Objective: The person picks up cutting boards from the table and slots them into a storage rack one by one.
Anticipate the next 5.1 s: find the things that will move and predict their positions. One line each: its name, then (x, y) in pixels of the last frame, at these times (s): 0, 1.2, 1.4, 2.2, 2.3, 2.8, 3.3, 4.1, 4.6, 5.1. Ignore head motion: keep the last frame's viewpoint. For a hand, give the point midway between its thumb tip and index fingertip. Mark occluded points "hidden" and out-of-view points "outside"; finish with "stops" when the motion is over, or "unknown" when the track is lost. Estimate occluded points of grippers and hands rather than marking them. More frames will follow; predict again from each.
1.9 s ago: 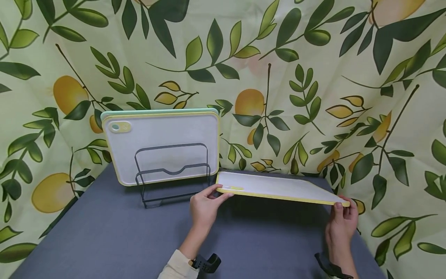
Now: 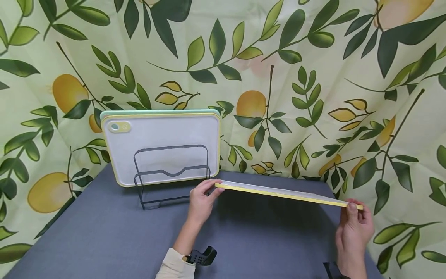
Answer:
right hand: (357, 203) (355, 201) (341, 202) (343, 200) (344, 200) (344, 199) (344, 199) (343, 202) (346, 201) (343, 203)

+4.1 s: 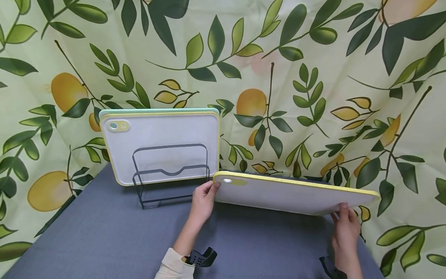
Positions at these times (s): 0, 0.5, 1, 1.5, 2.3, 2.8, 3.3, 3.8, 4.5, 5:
white cutting board with yellow rim: (286, 195) (285, 196) (284, 194) (284, 191) (282, 189) (279, 190) (277, 190) (276, 189) (271, 191) (261, 190)
left hand: (223, 187) (221, 189) (221, 187) (220, 188) (220, 188) (218, 187) (216, 186) (214, 185) (208, 188) (196, 189)
right hand: (345, 203) (348, 202) (345, 204) (341, 203) (340, 203) (339, 210) (339, 209) (339, 207) (335, 202) (327, 197)

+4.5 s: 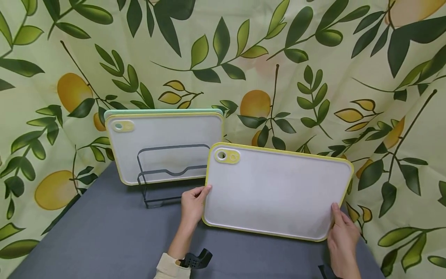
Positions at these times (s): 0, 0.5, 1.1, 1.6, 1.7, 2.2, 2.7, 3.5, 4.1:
white cutting board with yellow rim: (274, 192) (264, 191) (249, 186) (232, 186) (228, 186) (214, 176) (198, 159) (182, 135) (172, 122)
left hand: (212, 188) (200, 190) (181, 186) (163, 187) (159, 187) (143, 180) (124, 166) (106, 142) (95, 128)
right hand: (337, 203) (330, 199) (313, 189) (300, 189) (297, 189) (284, 177) (269, 159) (253, 137) (245, 126)

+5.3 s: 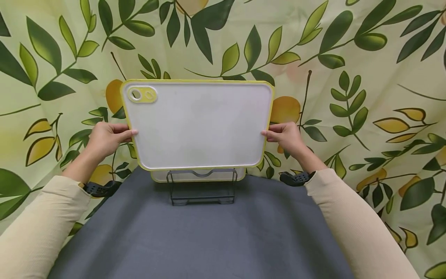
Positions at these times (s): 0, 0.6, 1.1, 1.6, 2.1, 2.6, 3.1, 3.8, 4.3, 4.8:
white cutting board with yellow rim: (199, 125) (199, 133) (199, 141) (198, 147) (200, 155) (201, 157) (204, 157) (224, 160) (243, 161) (256, 161)
left hand: (137, 128) (139, 136) (139, 145) (141, 151) (145, 158) (144, 160) (146, 158) (167, 158) (185, 157) (197, 156)
right hand: (265, 131) (263, 138) (260, 145) (259, 153) (260, 159) (259, 161) (262, 163) (282, 172) (302, 177) (315, 177)

